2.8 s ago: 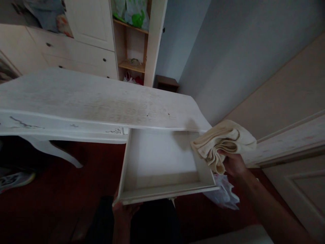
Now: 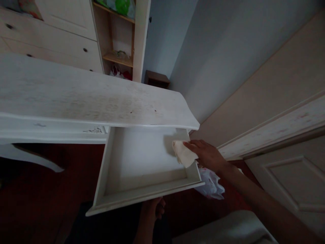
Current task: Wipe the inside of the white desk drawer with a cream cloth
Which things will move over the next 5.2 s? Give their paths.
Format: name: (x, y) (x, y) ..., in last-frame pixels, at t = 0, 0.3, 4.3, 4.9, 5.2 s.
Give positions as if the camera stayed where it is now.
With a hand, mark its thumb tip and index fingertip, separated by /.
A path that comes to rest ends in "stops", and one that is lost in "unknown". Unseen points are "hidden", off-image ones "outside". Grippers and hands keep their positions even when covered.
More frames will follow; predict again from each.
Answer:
cream cloth: (185, 153) (189, 170) (187, 182) (102, 184) (58, 180)
left hand: (164, 193)/(162, 201) (163, 193)/(162, 198) (155, 209)/(161, 212) (94, 238)/(78, 179) (72, 176)/(61, 158)
right hand: (199, 156)/(185, 143) (205, 172)/(186, 159) (184, 176)/(183, 166) (105, 185)/(117, 161) (47, 228)/(62, 181)

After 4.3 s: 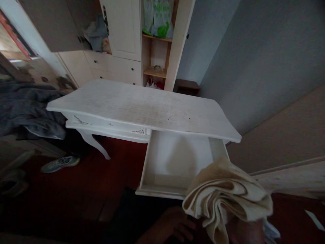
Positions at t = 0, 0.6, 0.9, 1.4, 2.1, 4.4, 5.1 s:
cream cloth: (226, 197) (154, 173) (127, 163) (143, 138) (131, 183) (140, 179) (159, 141)
white desk drawer: (184, 165) (184, 165) (184, 165) (180, 168) (188, 168) (184, 162) (184, 142)
left hand: (188, 213)/(192, 219) (151, 211)/(141, 164) (131, 162)/(124, 148) (142, 144)/(142, 135) (132, 184)/(132, 181) (137, 182)/(132, 172) (156, 148)/(155, 140)
right hand: (223, 189)/(220, 179) (157, 174)/(161, 158) (131, 190)/(132, 163) (186, 219)/(180, 216) (189, 204)/(185, 206) (187, 184)/(181, 190) (185, 141)/(182, 147)

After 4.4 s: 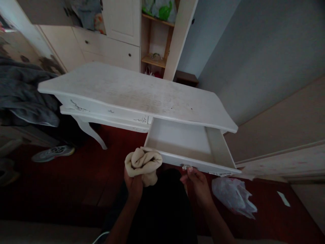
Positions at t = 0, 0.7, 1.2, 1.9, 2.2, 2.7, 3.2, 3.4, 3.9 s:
cream cloth: (144, 164) (161, 129) (167, 130) (188, 143) (197, 139) (192, 135) (205, 142) (196, 135) (204, 136)
white desk drawer: (188, 148) (185, 131) (186, 128) stops
left hand: (141, 167)/(135, 158) (158, 136)/(157, 129) (168, 135)/(169, 127) unknown
right hand: (189, 168)/(183, 174) (187, 130)/(183, 136) (189, 131)/(181, 136) (186, 149)/(195, 135) (202, 147)/(203, 134) (197, 138)/(189, 128) (212, 147)/(203, 136) (201, 138)/(193, 132) (207, 139)/(201, 132)

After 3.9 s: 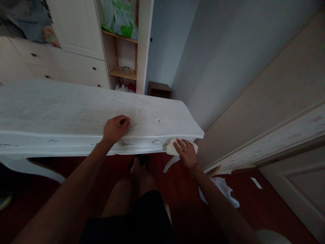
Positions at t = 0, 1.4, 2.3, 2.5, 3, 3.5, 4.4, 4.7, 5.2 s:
cream cloth: (178, 146) (185, 150) (158, 114) (159, 114) (166, 116) stops
left hand: (128, 121)/(130, 121) (129, 123)/(131, 123) (130, 125)/(132, 125) (130, 124)/(132, 124) (127, 119)/(126, 112) (123, 112)/(125, 115) (119, 111)/(122, 110) stops
right hand: (180, 149)/(173, 143) (187, 152)/(184, 138) (156, 120)/(157, 110) (157, 122)/(157, 112) (188, 103)/(182, 109) (194, 109)/(192, 120) stops

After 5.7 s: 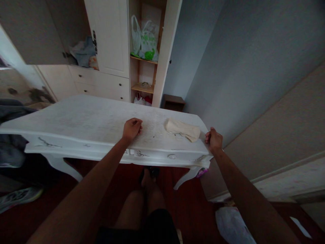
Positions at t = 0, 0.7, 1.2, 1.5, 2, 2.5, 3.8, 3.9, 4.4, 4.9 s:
cream cloth: (183, 129) (183, 129) (183, 129) (183, 129) (183, 129) (183, 129) (183, 129) (183, 129) (175, 126) (185, 136)
white desk drawer: (172, 156) (172, 156) (172, 157) (171, 157) (173, 171) (173, 186) (171, 202) stops
right hand: (211, 126)/(207, 135) (222, 133)/(217, 142) (172, 156)/(170, 162) (170, 153)/(169, 160) (174, 184)/(172, 194) (175, 221)/(173, 237) outside (205, 191)/(202, 188) (178, 133)/(176, 124) (183, 133)/(182, 133)

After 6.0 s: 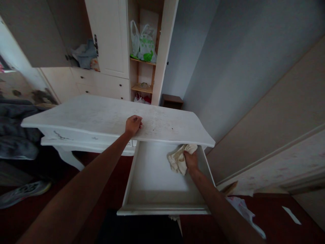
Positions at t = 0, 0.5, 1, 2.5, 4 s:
cream cloth: hidden hidden (145, 154) (143, 197) (181, 195)

